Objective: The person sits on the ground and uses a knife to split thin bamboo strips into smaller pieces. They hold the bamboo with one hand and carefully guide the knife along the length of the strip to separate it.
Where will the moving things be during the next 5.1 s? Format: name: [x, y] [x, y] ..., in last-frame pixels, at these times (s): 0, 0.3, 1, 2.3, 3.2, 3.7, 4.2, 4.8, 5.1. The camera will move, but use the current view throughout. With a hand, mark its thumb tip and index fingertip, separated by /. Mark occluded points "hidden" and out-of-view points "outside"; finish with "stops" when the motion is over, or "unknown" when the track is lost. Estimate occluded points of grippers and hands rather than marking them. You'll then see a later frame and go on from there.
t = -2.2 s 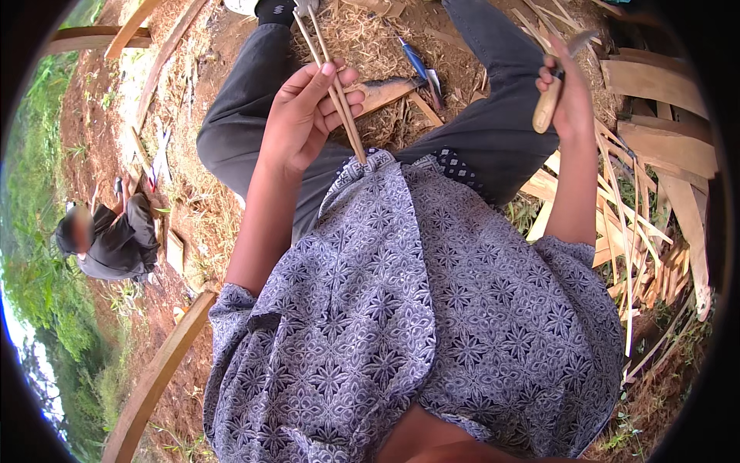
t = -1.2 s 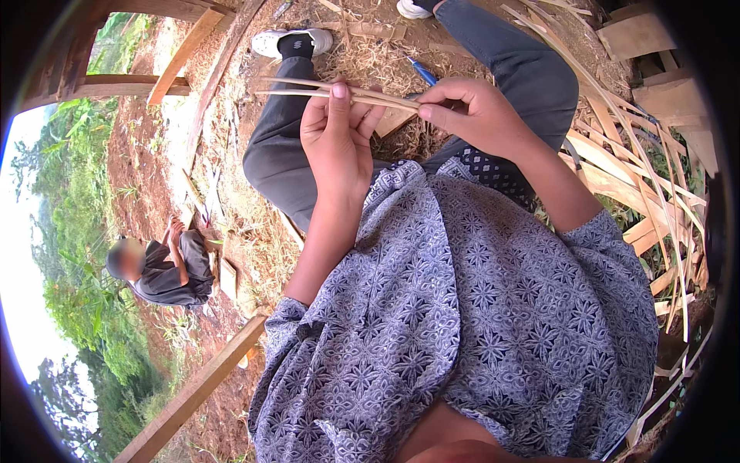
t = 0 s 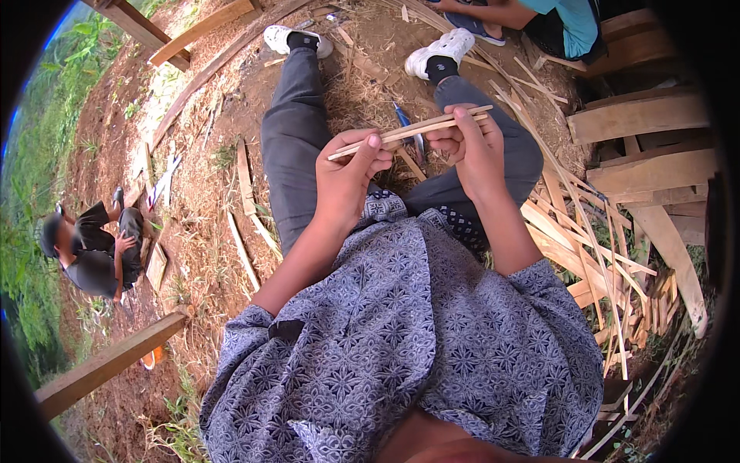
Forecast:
thin bamboo stick: [409, 128] [408, 131] [441, 142] [432, 146] [442, 150] [443, 148] [447, 145] [442, 137] [425, 139]
thin bamboo stick: [408, 134] [406, 136] [445, 146] [438, 153] [449, 159] [452, 157] [453, 155] [453, 148] [431, 146]
left hand: [372, 137]/[376, 132] [368, 139]/[374, 137] [390, 175]/[394, 170] [398, 175]/[403, 188] [372, 157]/[399, 173] [399, 194]/[404, 178] [402, 185]/[406, 181] [331, 135]/[367, 159] [285, 148]/[305, 158]
right hand: [458, 107]/[443, 110] [444, 110]/[436, 111] [467, 123]/[460, 124] [456, 120]/[449, 123] [470, 120]/[454, 125] [471, 116]/[460, 125] [470, 118]/[458, 123] [473, 114]/[457, 120] [437, 124]/[431, 131]

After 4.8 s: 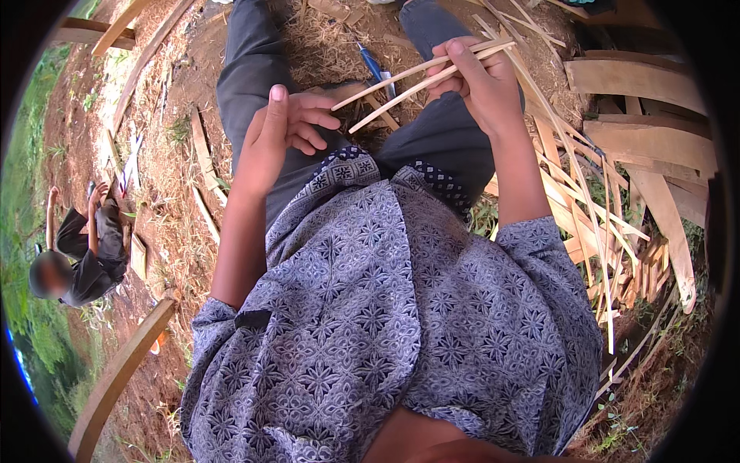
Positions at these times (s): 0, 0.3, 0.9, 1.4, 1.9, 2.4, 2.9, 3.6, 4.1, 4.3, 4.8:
thin bamboo stick: [414, 71] [396, 71] [397, 59] [393, 52] [382, 60] [403, 22] outside outside outside outside outside
thin bamboo stick: [428, 82] [403, 79] [400, 71] [402, 68] [394, 83] [409, 37] outside outside [556, 1] outside outside
left hand: [277, 84]/[326, 102] [234, 104]/[259, 109] [246, 114]/[261, 121] [301, 100]/[299, 101] [322, 70]/[336, 85] [246, 106]/[252, 108] [275, 87]/[272, 93] [270, 83]/[271, 87] [316, 35]/[310, 30] [397, 38]/[388, 18] [294, 57]/[300, 42]
right hand: [452, 44]/[432, 50] [408, 55]/[401, 62] [411, 50]/[403, 55] [430, 41]/[413, 45] [418, 45]/[404, 52] [436, 17]/[420, 20] outside unknown

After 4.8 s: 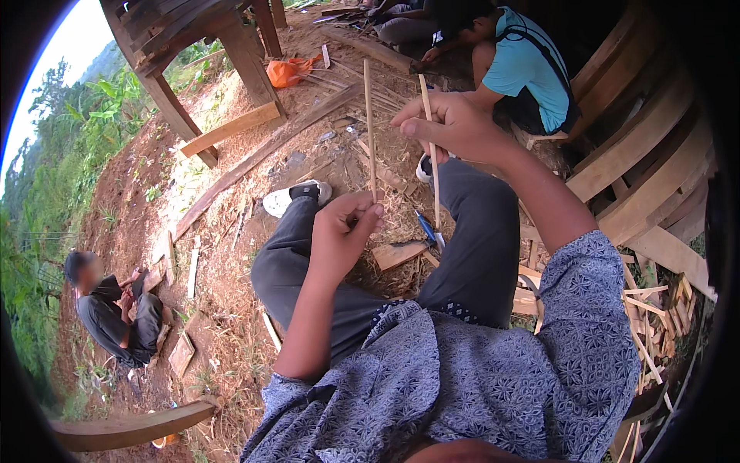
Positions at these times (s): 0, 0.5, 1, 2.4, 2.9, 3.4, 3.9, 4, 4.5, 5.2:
thin bamboo stick: [370, 131] [356, 133] [375, 112] [318, 121] [276, 211] [294, 368] [285, 397] [285, 399] [274, 422] [278, 427]
thin bamboo stick: [431, 147] [451, 182] [456, 181] [433, 183] [460, 197] [466, 193] [459, 196] [460, 195] [450, 196] [431, 179]
left hand: [377, 211]/[379, 202] [367, 205]/[362, 188] [396, 197]/[385, 176] [381, 181]/[377, 173] [300, 264]/[300, 258] [300, 406]/[301, 402] [312, 414]/[313, 412] [307, 420]/[307, 417] [287, 450]/[284, 448] [230, 353]/[233, 360]
right hand: [399, 128]/[403, 130] [429, 170]/[430, 176] [451, 196]/[439, 203] [429, 199]/[419, 207] [449, 201]/[441, 209] [451, 186]/[445, 193] [445, 192]/[439, 200] [446, 189]/[440, 198] [430, 184]/[425, 191] [424, 164]/[422, 171]

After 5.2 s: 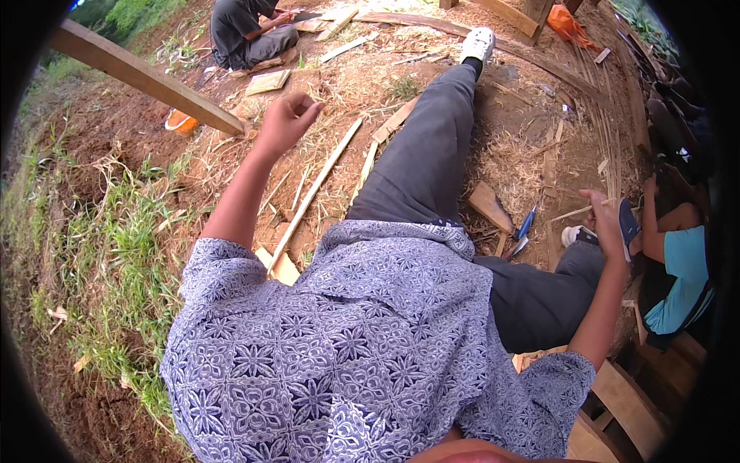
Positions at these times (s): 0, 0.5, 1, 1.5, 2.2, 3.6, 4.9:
thin bamboo stick: [582, 210] [561, 198] [497, 189] [493, 195] [494, 195] [483, 186] [495, 187]
folded dark red sandpaper: [517, 248] [517, 248] [517, 248] [512, 257] [487, 207] [473, 195] [487, 208]
left hand: [320, 106]/[314, 114] [517, 206]/[512, 212] [488, 182]/[481, 178] [483, 191]/[473, 186] [488, 190]/[475, 186] [483, 180]/[470, 180] [487, 182]/[482, 177]
right hand: [592, 196]/[583, 197] [576, 184]/[577, 188] [534, 249]/[533, 261] [508, 251]/[513, 255] [483, 208]/[484, 201] [477, 193]/[473, 188] [483, 206]/[488, 200]

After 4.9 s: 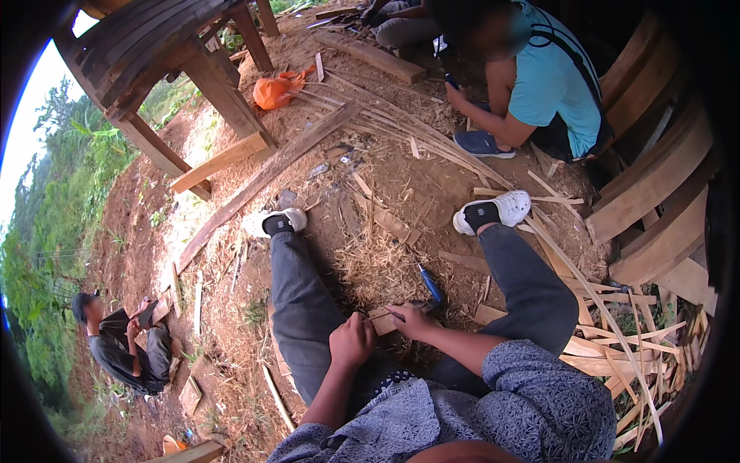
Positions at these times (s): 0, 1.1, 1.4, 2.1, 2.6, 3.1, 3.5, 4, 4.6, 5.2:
folded dark red sandpaper: [395, 315] [399, 314] [401, 314] [375, 321] [391, 314] [387, 314] [379, 319] [390, 313] [385, 315] [369, 324]
left hand: [369, 322]/[362, 324] [368, 320]/[364, 322] [367, 321]/[363, 322] [362, 323]/[358, 325] [360, 336]/[357, 338] [356, 335]/[354, 336] stops
right hand: [391, 319]/[389, 307] [399, 319]/[393, 307] [403, 323]/[393, 306] [385, 330]/[369, 311] [399, 328]/[386, 309] [398, 329]/[381, 310] [390, 337]/[371, 318] [398, 329]/[383, 310] [389, 337]/[373, 314] [380, 348]/[362, 322]

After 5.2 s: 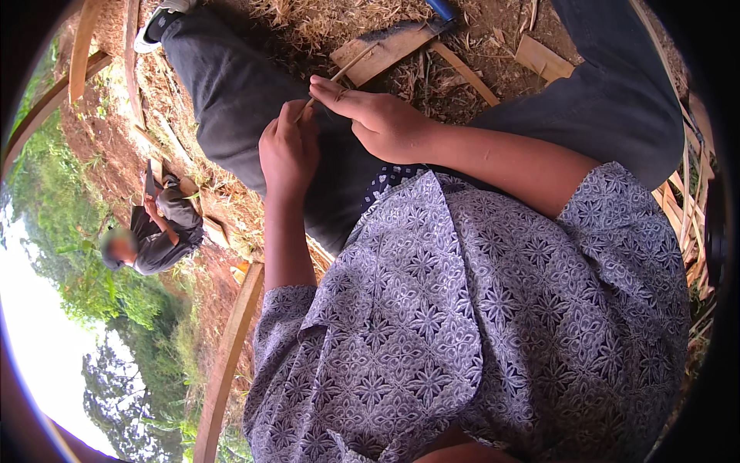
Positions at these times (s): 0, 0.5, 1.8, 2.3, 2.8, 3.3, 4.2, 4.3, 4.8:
thin bamboo stick: [336, 76] [332, 80] [322, 72] [313, 48] [320, 48] [319, 68] [323, 86] stops
folded dark red sandpaper: [324, 88] [341, 67] [347, 48] [359, 18] [364, 25] [350, 46] [321, 82] [314, 95] [328, 80]
left hand: [308, 108]/[307, 109] [309, 110]/[306, 112] [296, 89]/[302, 102] [286, 61]/[291, 78] [294, 60]/[295, 72] [292, 79]/[297, 95] [299, 95]/[303, 103] [301, 99]/[303, 109] [305, 100]/[307, 105]
right hand: [359, 115]/[313, 86] [369, 95]/[332, 62] [349, 53]/[344, 44] [354, 17]/[356, 16] [361, 32]/[356, 12] [339, 56]/[333, 35] [321, 93]/[309, 72] [327, 95]/[313, 74] [332, 95]/[317, 68]

